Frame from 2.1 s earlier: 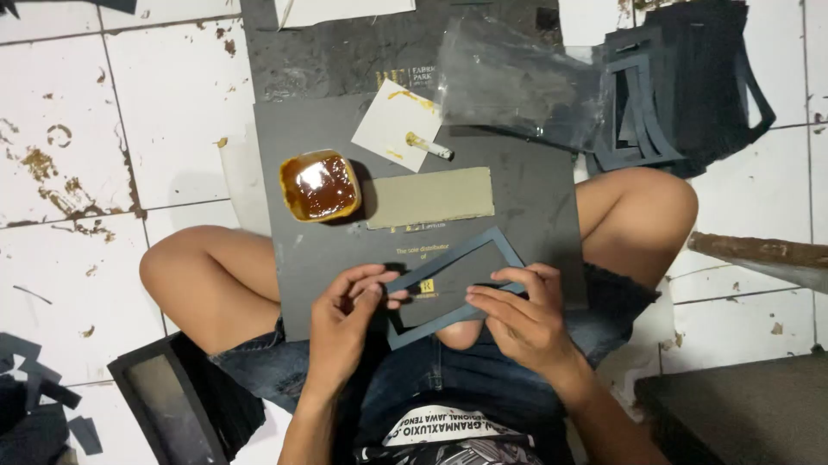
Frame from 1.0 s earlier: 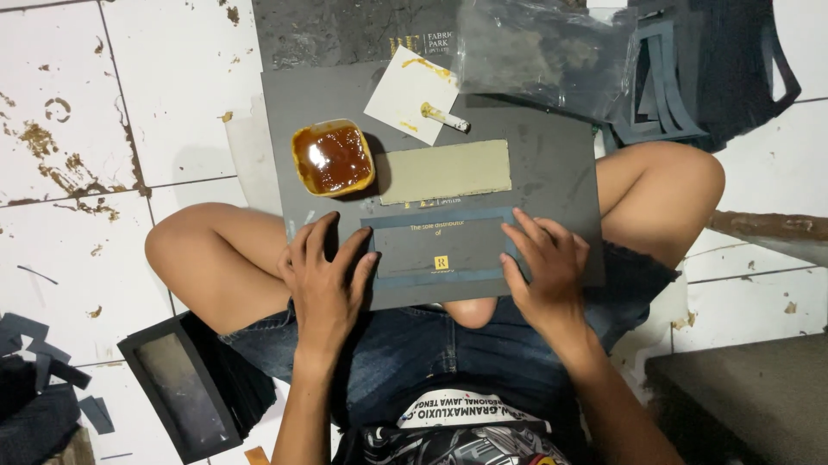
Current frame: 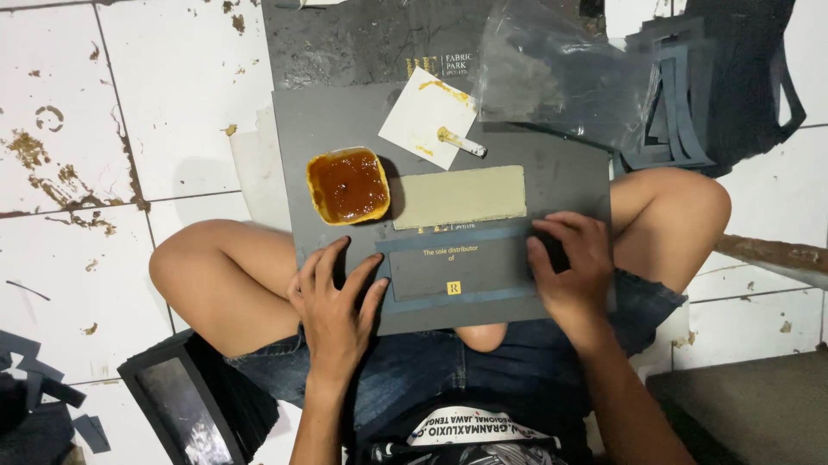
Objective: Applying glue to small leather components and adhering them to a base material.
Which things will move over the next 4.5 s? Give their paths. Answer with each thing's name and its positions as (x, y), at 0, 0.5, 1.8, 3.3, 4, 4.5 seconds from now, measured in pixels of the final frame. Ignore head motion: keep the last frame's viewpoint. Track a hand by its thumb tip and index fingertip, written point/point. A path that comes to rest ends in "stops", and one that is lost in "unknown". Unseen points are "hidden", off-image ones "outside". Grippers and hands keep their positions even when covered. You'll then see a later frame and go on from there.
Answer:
blue-gray rectangular frame cutout: (457, 266) (441, 273) stops
small white glue applicator stick: (462, 142) (464, 141) (471, 174) (326, 200) (550, 230) (554, 231)
left hand: (386, 274)/(383, 255) (377, 272)/(377, 254) (373, 273)/(363, 247) (326, 237)/(290, 200) (322, 232)/(315, 216) (370, 249)/(341, 223)
right hand: (530, 238)/(533, 223) (468, 148)/(464, 129) (483, 155)/(487, 124) (351, 171)/(350, 174) (576, 222)/(563, 210) (559, 222)/(558, 214)

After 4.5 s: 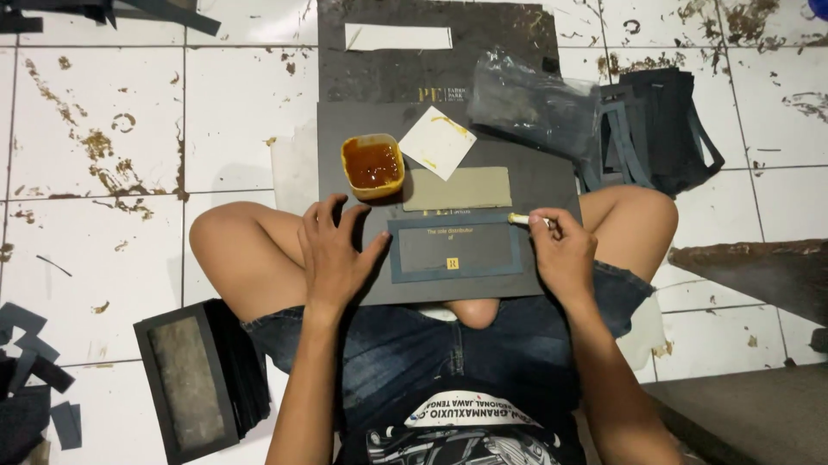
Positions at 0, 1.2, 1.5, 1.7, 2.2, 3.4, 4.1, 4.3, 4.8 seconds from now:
small white glue applicator stick: (532, 221) (446, 220) (434, 222) (438, 219) (477, 154) (516, 204) (479, 218) (459, 221) (425, 222)
right hand: (535, 222)/(533, 215) (444, 222)/(440, 218) (430, 222)/(428, 219) (440, 221)/(435, 215) (490, 155)/(491, 145) (522, 206)/(519, 197) (481, 220)/(476, 214) (461, 221)/(454, 216) (427, 222)/(419, 218)

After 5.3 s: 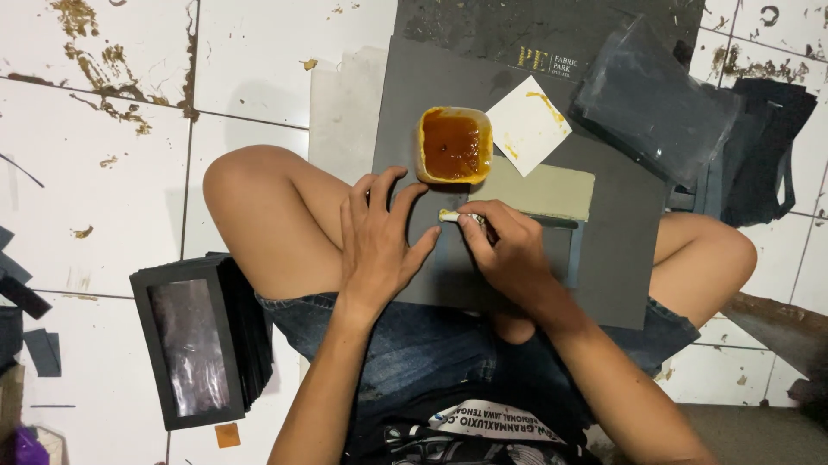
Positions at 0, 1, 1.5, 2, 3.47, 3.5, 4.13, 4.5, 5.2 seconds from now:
small white glue applicator stick: (462, 217) (499, 151) (496, 171) (479, 224) (510, 179) (506, 169) (489, 214) (473, 222) (466, 276)
left hand: (437, 229)/(425, 188) (436, 224)/(427, 202) (423, 214)/(425, 204) (439, 206)/(423, 201) stops
right hand: (462, 216)/(458, 212) (506, 156)/(505, 146) (508, 162)/(499, 168) (481, 224)/(481, 215) (516, 189)/(519, 178) (516, 174)/(520, 165) (493, 210)/(492, 206) (480, 220)/(479, 216) (471, 271)/(471, 272)

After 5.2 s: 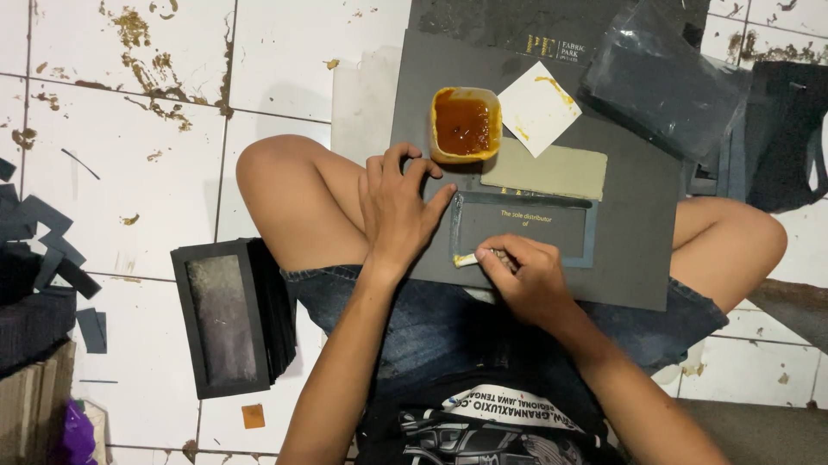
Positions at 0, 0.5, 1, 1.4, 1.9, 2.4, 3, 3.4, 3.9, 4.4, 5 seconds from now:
small white glue applicator stick: (476, 257) (480, 267) (527, 232) (491, 118) (519, 183) (613, 207) (617, 215) (606, 209) (595, 223) (613, 216) (604, 215)
left hand: (452, 189)/(434, 180) (453, 189)/(436, 180) (448, 186)/(440, 182) (451, 188)/(434, 182) (451, 186)/(435, 179) (452, 186)/(436, 181) (463, 181)/(462, 184) (435, 200)/(465, 189) (430, 182)/(447, 176) (598, 186)/(590, 181) (572, 200)/(572, 193)
right hand: (481, 252)/(481, 253) (483, 262)/(481, 262) (536, 243)/(537, 227) (492, 117)/(489, 111) (525, 177)/(523, 174) (632, 203)/(628, 198) (640, 205)/(627, 204) (630, 206)/(616, 200) (618, 220)/(605, 213) (613, 214)/(616, 210) (600, 213)/(602, 208)

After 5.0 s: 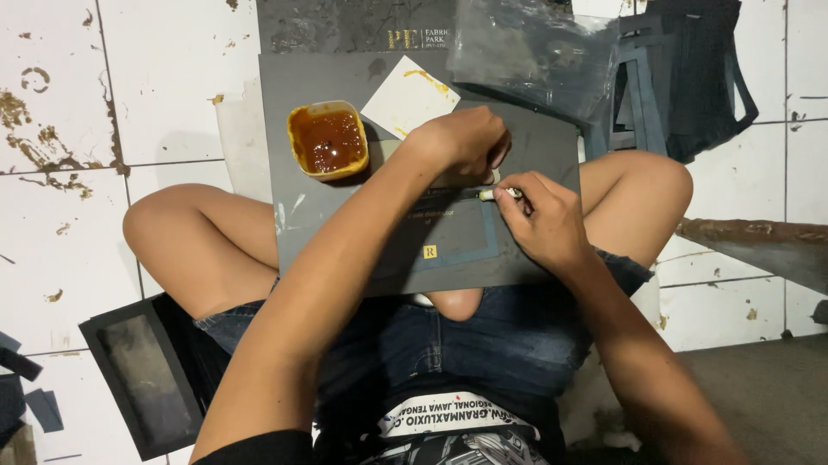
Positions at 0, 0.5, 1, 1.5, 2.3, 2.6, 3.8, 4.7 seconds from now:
small white glue applicator stick: (502, 194) (502, 212) (503, 218) (505, 242) (503, 221) (501, 251) (501, 218) (500, 237)
right hand: (498, 193)/(497, 188) (496, 211)/(496, 209) (499, 218)/(496, 213) (502, 243)/(504, 241) (508, 229)/(500, 220) (500, 255)/(498, 248) (505, 224)/(504, 212) (504, 237)/(502, 232)

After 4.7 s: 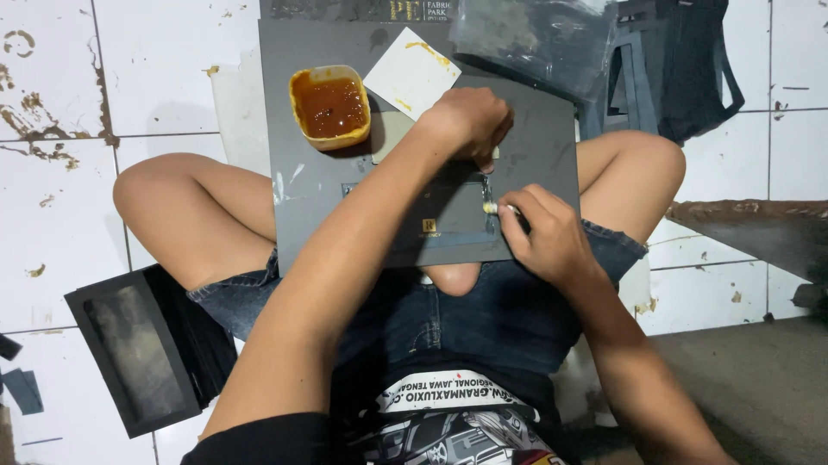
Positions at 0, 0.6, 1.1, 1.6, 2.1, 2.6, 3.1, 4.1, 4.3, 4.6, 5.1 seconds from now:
blue-gray rectangular frame cutout: (424, 212) (424, 212) (424, 212) (424, 212) (424, 212) (424, 212) (424, 212) (438, 197) (444, 196) (443, 199) (430, 196)
small white glue applicator stick: (502, 209) (508, 216) (505, 214) (508, 240) (512, 233) (511, 238) (516, 238) (568, 223) (570, 221) (575, 220) (520, 170)
left hand: (479, 170)/(484, 148) (482, 171)/(488, 147) (489, 171)/(490, 149) (483, 169)/(490, 149) (482, 170)/(488, 145) (484, 169)/(490, 147) (483, 171)/(489, 147) (516, 155)/(509, 150) (514, 150)/(507, 150) (520, 121)/(519, 122) (342, 234)/(355, 216)
right hand: (505, 210)/(504, 205) (512, 217)/(509, 211) (504, 214)/(500, 211) (509, 240)/(504, 237) (515, 231)/(513, 228) (511, 237)/(510, 232) (520, 238)/(517, 234) (581, 220)/(575, 216) (584, 219)/(578, 215) (590, 216)/(584, 212) (526, 179)/(533, 158)

